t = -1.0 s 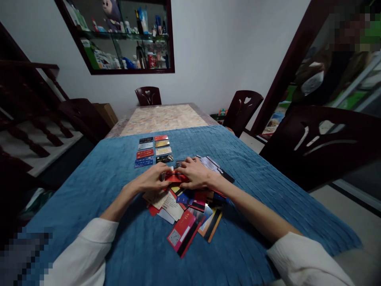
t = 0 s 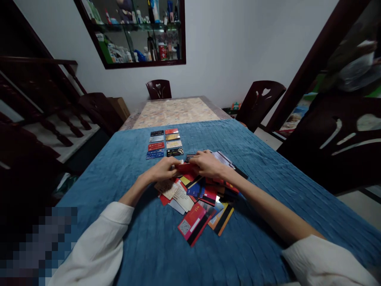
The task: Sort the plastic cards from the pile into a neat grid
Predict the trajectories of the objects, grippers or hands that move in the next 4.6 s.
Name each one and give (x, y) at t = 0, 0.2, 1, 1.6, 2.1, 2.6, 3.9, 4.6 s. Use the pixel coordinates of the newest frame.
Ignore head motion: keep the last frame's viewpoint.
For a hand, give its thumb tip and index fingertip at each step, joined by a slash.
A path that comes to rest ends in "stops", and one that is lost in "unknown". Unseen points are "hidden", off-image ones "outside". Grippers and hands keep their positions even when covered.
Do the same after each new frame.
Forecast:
red plastic card: (185, 168) (186, 167) (185, 157) (186, 161) (185, 163) (184, 163) (183, 158) (185, 155)
left hand: (178, 171)/(182, 172) (177, 170)/(180, 171) (180, 165)/(185, 162) (183, 162)/(185, 162) (175, 166)/(179, 165) (176, 164)/(180, 164) (173, 159)/(178, 155) (176, 162)/(180, 148)
right hand: (195, 168)/(192, 169) (197, 167)/(192, 168) (192, 155)/(187, 153) (186, 160)/(185, 160) (193, 163)/(188, 161) (192, 162)/(186, 158) (191, 160)/(187, 152) (192, 159)/(189, 150)

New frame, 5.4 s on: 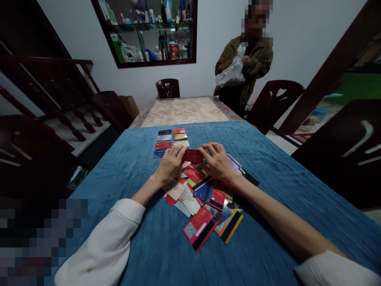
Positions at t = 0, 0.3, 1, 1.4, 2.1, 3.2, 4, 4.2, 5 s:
red plastic card: (193, 156) (192, 156) (186, 148) (183, 139) (178, 130) stops
left hand: (183, 160)/(189, 148) (183, 160)/(188, 149) (178, 155)/(182, 143) (174, 146)/(179, 137) (172, 134)/(175, 130) (173, 135)/(175, 134) (173, 136)/(175, 135) (172, 135)/(177, 132) (172, 151)/(177, 148)
right hand: (200, 160)/(196, 151) (200, 160)/(195, 150) (195, 153)/(191, 142) (191, 144)/(187, 135) (186, 131)/(182, 130) (186, 133)/(183, 132) (186, 133)/(184, 133) (188, 133)/(184, 131) (185, 145)/(184, 146)

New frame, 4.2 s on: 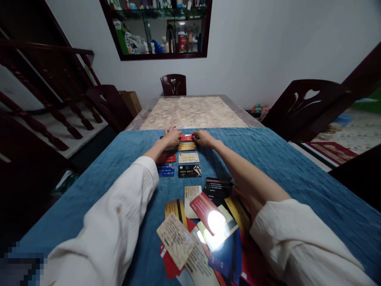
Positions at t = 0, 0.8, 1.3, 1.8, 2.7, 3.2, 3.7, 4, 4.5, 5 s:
beige card with printed text: (176, 240) (176, 240) (176, 240) (173, 242) (176, 227) (178, 224) (180, 210) (181, 206) (182, 208) (180, 212)
left hand: (177, 142)/(182, 138) (176, 168)/(183, 163) (172, 203)/(180, 196) (172, 224)/(178, 219) (169, 240)/(172, 230) (167, 230)/(171, 232) (163, 216)/(172, 216) (163, 215)/(173, 214) (167, 215)/(174, 208) (171, 216)/(174, 216)
right hand: (197, 140)/(191, 138) (195, 161)/(192, 162) (186, 216)/(185, 205) (166, 281)/(174, 236) (181, 247)/(182, 225) (190, 220)/(183, 218) (194, 214)/(193, 215) (193, 207)/(191, 205) (185, 209)/(180, 200) (179, 212)/(177, 206)

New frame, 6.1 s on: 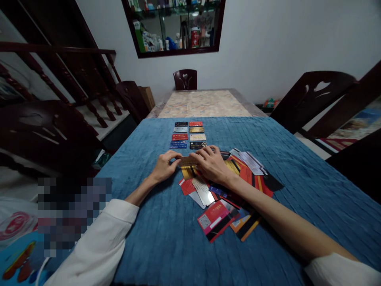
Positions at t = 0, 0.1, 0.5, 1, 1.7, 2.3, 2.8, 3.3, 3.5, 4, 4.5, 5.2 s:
beige card with printed text: (189, 160) (188, 160) (189, 160) (190, 160) (194, 157) (196, 142) (196, 133) (197, 135) stops
left hand: (179, 160)/(183, 159) (179, 160)/(182, 159) (179, 160)/(183, 159) (180, 162)/(186, 154) (184, 164)/(189, 151) (189, 152)/(193, 142) (190, 140)/(191, 136) (191, 139)/(191, 139) (191, 140)/(191, 140) (191, 140)/(191, 140) (191, 138)/(192, 139) (197, 160)/(205, 153)
right hand: (196, 163)/(189, 155) (197, 163)/(190, 155) (198, 162)/(192, 155) (198, 164)/(194, 155) (200, 164)/(197, 154) (205, 151)/(200, 141) (203, 140)/(201, 136) (204, 139)/(202, 137) (203, 140)/(202, 138) (204, 140)/(202, 138) (204, 139)/(202, 136) (212, 153)/(211, 150)

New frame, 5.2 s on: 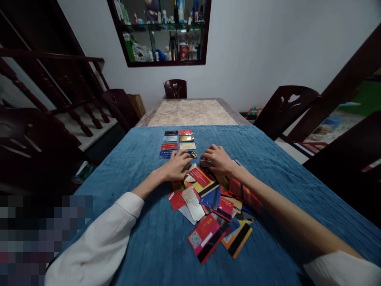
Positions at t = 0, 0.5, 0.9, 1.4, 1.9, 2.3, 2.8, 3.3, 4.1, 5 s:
red card with white text: (200, 176) (198, 176) (197, 178) (198, 179) (199, 175) (199, 172) (198, 166) (200, 167) (199, 172) (196, 163)
left hand: (188, 171)/(195, 163) (192, 179)/(197, 177) (191, 180)/(196, 178) (190, 182)/(198, 180) (188, 175)/(193, 179) (186, 171)/(194, 171) (188, 172)/(194, 173) (190, 170)/(196, 169) (193, 169)/(195, 170) (185, 161)/(189, 161)
right hand: (202, 163)/(201, 160) (199, 187)/(203, 178) (201, 187)/(202, 180) (201, 188)/(200, 180) (209, 180)/(201, 177) (209, 176)/(207, 176) (210, 167)/(206, 167) (203, 163)/(201, 163) (199, 171)/(197, 168) (207, 165)/(201, 158)

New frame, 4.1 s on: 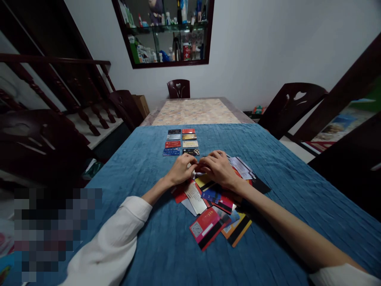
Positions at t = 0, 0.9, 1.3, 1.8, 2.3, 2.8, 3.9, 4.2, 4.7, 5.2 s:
red card with white text: (201, 168) (198, 160) (199, 160) (200, 157) (201, 156) (198, 149) (190, 128) stops
left hand: (195, 165)/(197, 165) (188, 157)/(192, 157) (188, 158)/(192, 157) (191, 161)/(194, 153) (191, 159)/(195, 151) (189, 153)/(192, 143) (183, 132)/(185, 129) (183, 132)/(185, 130) (183, 134)/(184, 134) (182, 135)/(185, 133)
right hand: (201, 166)/(199, 164) (208, 161)/(203, 155) (208, 161)/(203, 155) (208, 160)/(205, 153) (208, 160)/(205, 152) (204, 153)/(202, 143) (196, 130)/(193, 129) (195, 131)/(192, 129) stops

